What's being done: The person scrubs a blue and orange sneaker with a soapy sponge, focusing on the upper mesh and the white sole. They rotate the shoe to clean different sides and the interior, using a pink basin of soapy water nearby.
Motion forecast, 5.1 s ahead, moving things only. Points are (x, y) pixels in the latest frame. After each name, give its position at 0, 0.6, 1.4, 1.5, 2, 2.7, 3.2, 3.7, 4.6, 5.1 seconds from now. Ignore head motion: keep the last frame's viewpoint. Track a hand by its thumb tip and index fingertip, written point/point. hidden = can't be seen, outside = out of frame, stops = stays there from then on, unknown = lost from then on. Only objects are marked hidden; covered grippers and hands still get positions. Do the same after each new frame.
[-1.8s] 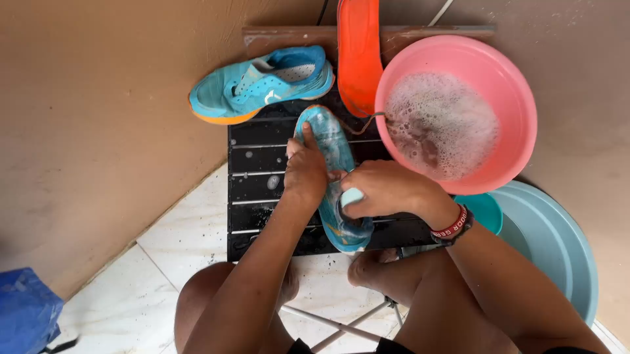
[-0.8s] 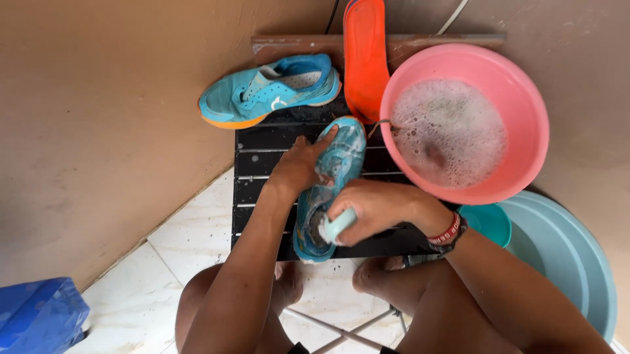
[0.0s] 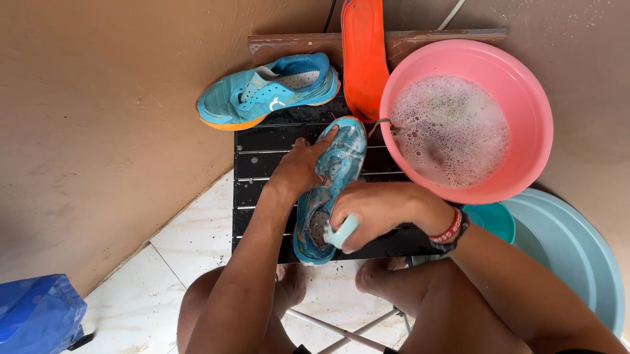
soapy blue and orange sneaker: (327, 189) (327, 191) (330, 203) (331, 196) (333, 199) (340, 196) (318, 194) (323, 191) (316, 185) (316, 188)
pale green scrub brush: (341, 231) (340, 171) (323, 182) (319, 197) (323, 170) (328, 154) (338, 142) (345, 118) (316, 221) (314, 239)
left hand: (333, 184)/(335, 130) (329, 183)/(335, 130) (320, 169)/(330, 135) (316, 168)/(327, 134) (314, 166)/(329, 136) (312, 169)/(314, 141) (291, 158)/(300, 154) (340, 169)/(309, 121) (314, 162)/(313, 124) (317, 161)/(316, 123)
right hand: (343, 248)/(339, 239) (338, 185)/(336, 171) (317, 188)/(322, 180) (313, 205)/(313, 196) (317, 183)/(321, 174) (322, 162)/(331, 161) (331, 133)/(337, 146) (343, 110)/(345, 123) (310, 221)/(304, 215) (318, 249)/(314, 247)

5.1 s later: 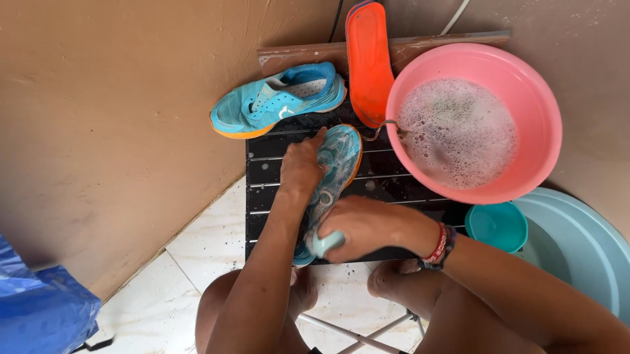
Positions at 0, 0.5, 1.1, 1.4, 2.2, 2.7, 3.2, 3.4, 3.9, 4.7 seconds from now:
pale green scrub brush: (325, 241) (324, 232) (318, 235) (330, 200) (317, 227) (335, 181) (350, 207) (353, 217) (345, 189) (328, 213)
left hand: (325, 166)/(323, 129) (327, 167)/(327, 129) (328, 163)/(327, 128) (328, 163)/(327, 129) (326, 160)/(324, 129) (322, 152)/(315, 125) (348, 189)/(334, 135) (350, 200)/(333, 135) (332, 167)/(303, 120) (336, 159)/(308, 123)
right hand: (328, 251)/(324, 249) (328, 240)/(328, 242) (318, 248)/(313, 240) (325, 210)/(326, 202) (311, 235)/(326, 237) (327, 188)/(342, 197) (343, 209)/(365, 217) (335, 215)/(375, 222) (337, 185)/(344, 196) (323, 217)/(324, 220)

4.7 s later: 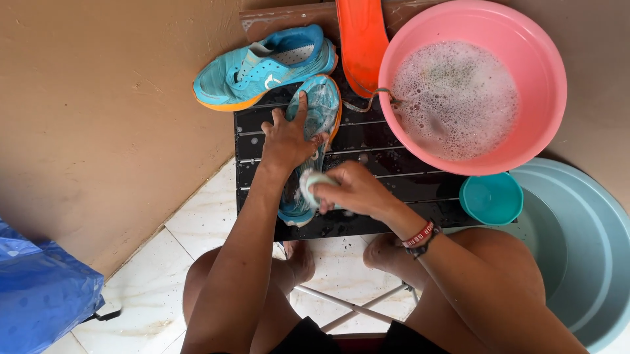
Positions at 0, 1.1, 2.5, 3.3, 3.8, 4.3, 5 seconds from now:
pale green scrub brush: (317, 187) (313, 205) (315, 189) (317, 187) (323, 176) (350, 177) (372, 191)
left hand: (327, 131)/(298, 93) (326, 125)/(301, 91) (326, 124)/(304, 91) (327, 122)/(304, 90) (327, 120)/(303, 88) (325, 125)/(301, 92) (325, 222)/(348, 179)
right hand: (311, 191)/(313, 194) (312, 193)/(314, 206) (322, 169)/(317, 183) (322, 165)/(318, 179) (326, 160)/(324, 182) (346, 187)/(361, 191) (366, 199)/(396, 199)

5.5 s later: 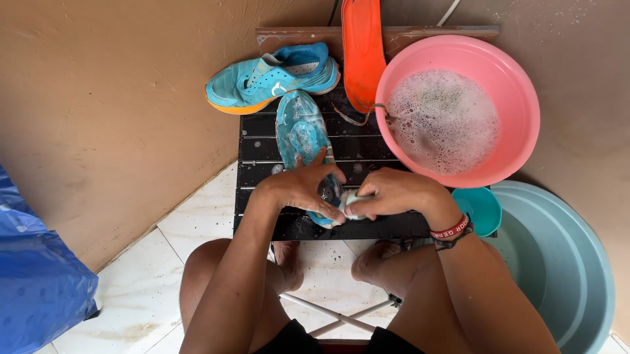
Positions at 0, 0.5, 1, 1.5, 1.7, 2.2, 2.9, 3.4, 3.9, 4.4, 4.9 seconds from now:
soapy blue and orange sneaker: (307, 154) (310, 157) (307, 155) (307, 155) (307, 156) (307, 155) (307, 155) (310, 135) (308, 134) (301, 126) (305, 129)
pale green scrub brush: (356, 205) (337, 212) (312, 233) (324, 226) (327, 225) (318, 242) (352, 167) (351, 143) (348, 140) (319, 166) (331, 141)
left hand: (341, 223)/(344, 182) (314, 202)/(333, 186) (319, 202)/(334, 183) (316, 200)/(333, 183) (315, 202)/(332, 184) (316, 201)/(334, 184) (314, 200)/(314, 193) (274, 109)/(287, 108) (280, 108)/(289, 109) (264, 102)/(272, 102) (293, 106)/(298, 105)
right hand: (345, 211)/(369, 222) (328, 227)/(357, 227) (313, 249)/(339, 249) (324, 241)/(348, 239) (327, 244)/(353, 238) (323, 259)/(344, 254) (345, 166)/(353, 170) (340, 147)/(353, 156) (331, 137)/(345, 137) (288, 171)/(307, 161) (308, 141)/(321, 132)

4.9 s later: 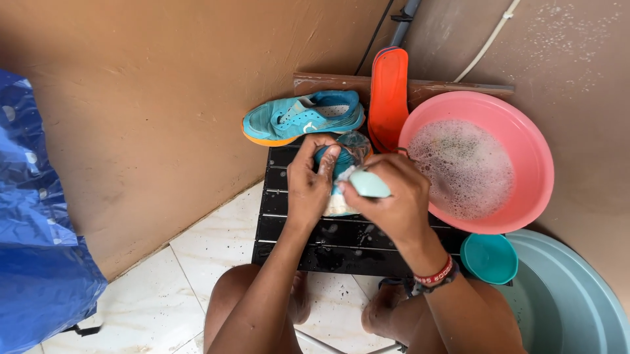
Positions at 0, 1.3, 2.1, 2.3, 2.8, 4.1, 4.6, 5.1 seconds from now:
soapy blue and orange sneaker: (341, 169) (342, 171) (361, 161) (336, 152) (335, 163) (329, 161) (330, 158) (340, 168)
pale green scrub brush: (366, 183) (384, 182) (404, 152) (396, 161) (385, 156) (369, 157) (361, 163) (381, 141)
left hand: (332, 148)/(336, 147) (315, 143)/(321, 139) (379, 195)/(347, 122) (362, 168)/(321, 128) (354, 187)/(318, 137) (345, 177)/(314, 121) (356, 178)/(322, 120) (359, 183)/(334, 124)
right hand: (345, 181)/(358, 174) (375, 172)/(378, 175) (398, 139)/(399, 136) (394, 153)/(400, 145) (379, 159)/(386, 132) (346, 158)/(371, 143) (333, 166)/(360, 148) (357, 144)/(381, 132)

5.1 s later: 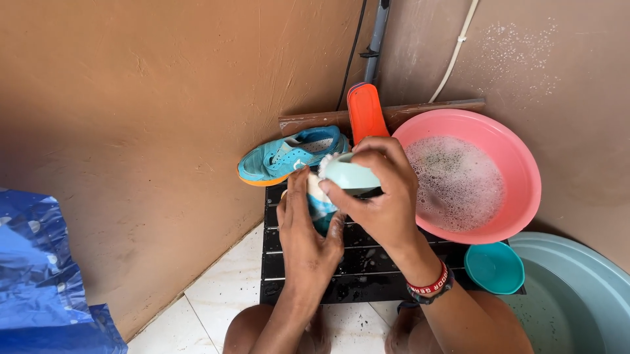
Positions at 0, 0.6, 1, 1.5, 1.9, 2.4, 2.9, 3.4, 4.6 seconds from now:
soapy blue and orange sneaker: (319, 202) (310, 195) (308, 192) (304, 194) (299, 191) (300, 194) (314, 196) (313, 199) (328, 208)
pale green scrub brush: (348, 173) (348, 174) (355, 172) (344, 180) (333, 200) (335, 192) (357, 171) (351, 173) (362, 176)
left hand: (339, 212)/(307, 163) (327, 202)/(289, 166) (324, 202)/(284, 161) (314, 202)/(287, 156) (325, 220)/(288, 166) (323, 211)/(290, 168) (315, 206)/(275, 164) (307, 207)/(276, 168) (323, 215)/(298, 183)
right hand: (327, 179)/(346, 166) (334, 177)/(346, 168) (343, 172)/(350, 164) (333, 181)/(338, 176) (312, 213)/(326, 199) (312, 199)/(330, 184) (340, 174)/(349, 170) (343, 176)/(342, 173) (351, 170)/(356, 176)

